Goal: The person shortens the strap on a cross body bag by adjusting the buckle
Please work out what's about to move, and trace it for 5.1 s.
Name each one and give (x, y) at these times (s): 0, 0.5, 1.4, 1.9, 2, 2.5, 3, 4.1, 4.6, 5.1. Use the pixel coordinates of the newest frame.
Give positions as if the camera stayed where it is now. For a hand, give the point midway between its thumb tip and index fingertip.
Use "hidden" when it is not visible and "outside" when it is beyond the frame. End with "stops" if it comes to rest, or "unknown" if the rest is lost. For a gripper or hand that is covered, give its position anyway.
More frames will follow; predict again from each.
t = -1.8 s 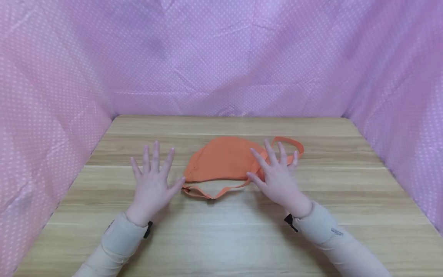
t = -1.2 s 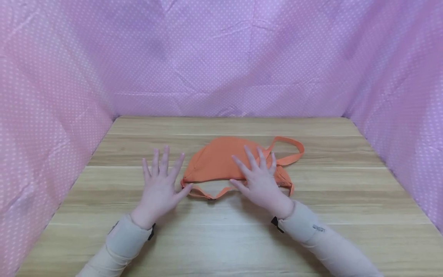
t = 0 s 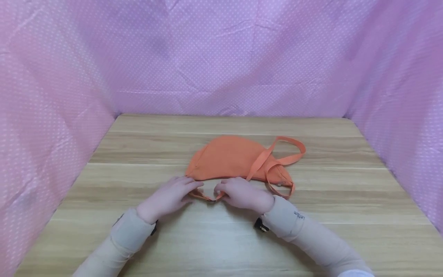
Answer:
orange crossbody bag: (234, 159) (234, 158) (240, 153) (241, 152) (240, 152) (241, 153) (241, 152) (243, 152) stops
left hand: (196, 195) (198, 187) (214, 170) (217, 172) (217, 173) (216, 168) (218, 171) (218, 174) (218, 171) (216, 169)
right hand: (216, 199) (214, 192) (221, 169) (221, 169) (219, 169) (223, 169) (222, 169) (223, 170) (220, 170) (219, 169)

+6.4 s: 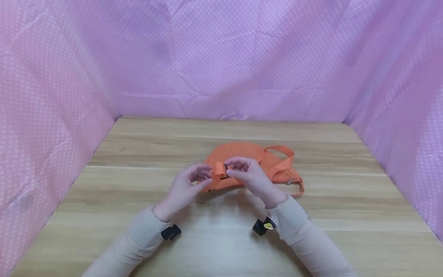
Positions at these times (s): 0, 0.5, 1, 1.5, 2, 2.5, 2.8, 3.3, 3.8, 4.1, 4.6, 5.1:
left hand: (211, 177) (211, 179) (206, 180) (204, 180) (217, 177) (215, 182) (206, 183) (214, 168) (223, 171) (222, 171) (220, 174) (222, 177)

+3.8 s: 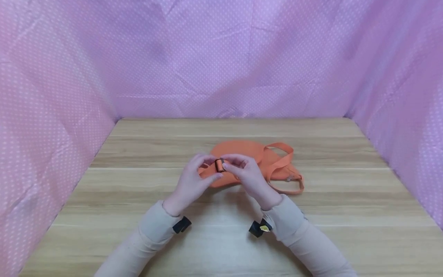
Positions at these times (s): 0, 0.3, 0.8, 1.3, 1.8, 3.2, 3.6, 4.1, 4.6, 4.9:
left hand: (219, 169) (218, 170) (217, 172) (218, 175) (219, 176) (219, 179) stops
right hand: (219, 162) (218, 164) (224, 164) (224, 172) (225, 173) (224, 175) (221, 173) (226, 181) (227, 178) (223, 176)

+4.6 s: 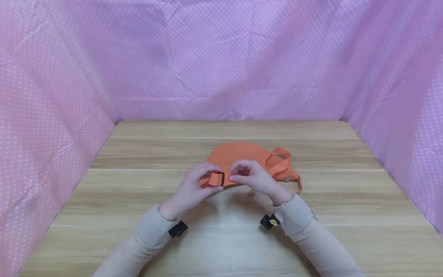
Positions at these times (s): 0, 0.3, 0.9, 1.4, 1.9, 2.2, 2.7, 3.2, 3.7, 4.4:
left hand: (221, 183) (221, 181) (221, 186) (221, 185) (219, 180) (220, 179) (212, 177) (212, 183) (202, 189) (182, 185)
right hand: (227, 178) (223, 176) (224, 176) (226, 176) (220, 177) (219, 177) (226, 172) (228, 172) (231, 174) (242, 171)

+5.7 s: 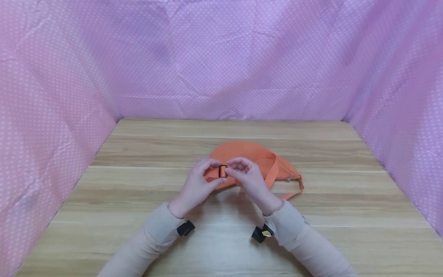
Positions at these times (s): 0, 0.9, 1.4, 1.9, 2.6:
left hand: (224, 175) (224, 182) (223, 186) (224, 184) (225, 179)
right hand: (225, 168) (231, 177) (229, 183) (225, 181) (229, 175)

